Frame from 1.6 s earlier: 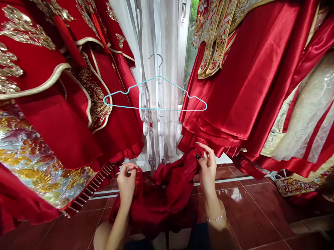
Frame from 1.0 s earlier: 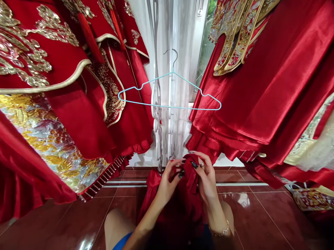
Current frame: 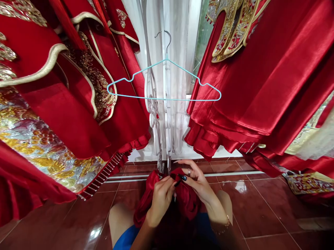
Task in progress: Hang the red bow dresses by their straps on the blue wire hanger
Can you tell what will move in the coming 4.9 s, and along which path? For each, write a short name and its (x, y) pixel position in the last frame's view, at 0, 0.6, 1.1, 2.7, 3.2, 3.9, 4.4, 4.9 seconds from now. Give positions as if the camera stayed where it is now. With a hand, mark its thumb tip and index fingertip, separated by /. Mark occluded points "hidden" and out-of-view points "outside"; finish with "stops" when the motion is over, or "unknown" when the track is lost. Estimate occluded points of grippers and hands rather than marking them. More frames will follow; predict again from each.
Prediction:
red bow dress: (172, 205) (170, 206) (169, 210) (174, 184) (167, 160) (167, 163) (166, 163) (164, 165)
right hand: (182, 175)/(179, 162) (181, 183)/(174, 177) (172, 188)/(172, 183) (216, 140)/(210, 125) (217, 94)/(216, 83) (207, 94)/(202, 86) (205, 141)/(203, 138) (205, 143)/(208, 138)

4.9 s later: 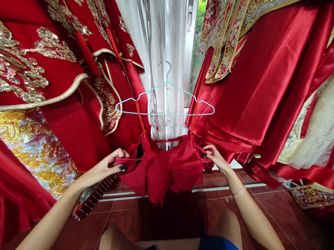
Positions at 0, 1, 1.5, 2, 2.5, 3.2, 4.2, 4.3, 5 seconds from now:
red bow dress: (165, 177) (166, 174) (169, 179) (169, 165) (171, 166) (169, 160) (169, 160) (172, 159) (172, 159)
left hand: (126, 162)/(120, 163) (118, 144)/(114, 141) (118, 127)/(107, 120) (128, 95)/(127, 88) (127, 112)/(129, 102) (121, 100)/(111, 105) (124, 99)/(132, 105) (125, 157)/(136, 157) (156, 161)/(166, 160)
right hand: (204, 154)/(206, 149) (211, 152)/(209, 151) (215, 135)/(213, 126) (205, 104)/(207, 100) (218, 106)/(214, 104) (216, 102)/(217, 105) (221, 102)/(215, 94) (223, 138)/(219, 130) (202, 164)/(189, 164)

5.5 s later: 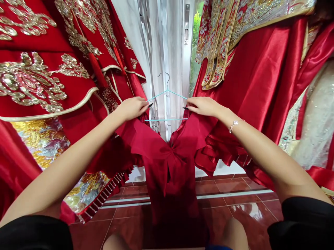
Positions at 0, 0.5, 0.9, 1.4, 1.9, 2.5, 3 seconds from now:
left hand: (151, 108)/(146, 113) (144, 110)/(144, 105) (140, 112)/(140, 100) (131, 103)/(136, 102) (131, 102)/(137, 103) (115, 113)/(118, 108) unknown
right hand: (187, 108)/(186, 108) (190, 112)/(193, 109) (194, 112)/(194, 102) (198, 104)/(196, 103) (212, 114)/(212, 111) (211, 119)/(216, 110) (211, 116)/(212, 110)

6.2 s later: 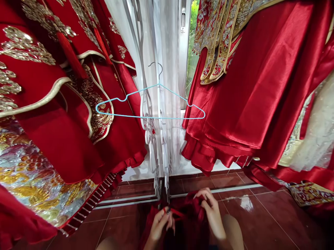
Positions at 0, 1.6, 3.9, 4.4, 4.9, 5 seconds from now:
red bow dress: (180, 222) (173, 221) (161, 184) (161, 182) (162, 184) (162, 186)
left hand: (171, 214)/(173, 226) (136, 225)/(144, 209) (121, 108)/(123, 112) unknown
right hand: (201, 204)/(196, 200) (206, 198)/(194, 188) (192, 111)/(191, 107) (215, 172)/(210, 167) (204, 165)/(199, 159) (203, 169)/(200, 167)

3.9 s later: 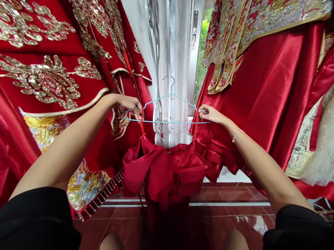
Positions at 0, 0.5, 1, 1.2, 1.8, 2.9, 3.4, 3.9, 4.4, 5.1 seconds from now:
red bow dress: (167, 184) (167, 182) (168, 184) (167, 186) (169, 187) (169, 174) (169, 174) (170, 167) (170, 161) (171, 166)
right hand: (199, 118)/(198, 114) (219, 178)/(214, 172) (209, 170)/(204, 163) (208, 174)/(205, 171) (212, 150)/(211, 147) (201, 115)/(204, 98) (214, 123)/(211, 115) (214, 109)/(218, 111) (196, 95)/(196, 87) (184, 108)/(191, 106)

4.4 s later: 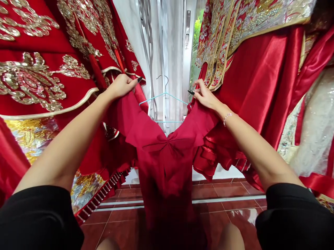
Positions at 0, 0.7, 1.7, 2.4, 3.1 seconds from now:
red bow dress: (166, 160) (168, 165) (167, 163) (167, 167) (168, 169)
left hand: (139, 81)/(133, 92) (150, 95)/(143, 101) (145, 209)/(148, 194) (146, 114)/(145, 95) unknown
right hand: (190, 93)/(190, 85) (179, 107)/(186, 105) (217, 179)/(214, 176) (185, 112)/(188, 100) (195, 113)/(198, 109)

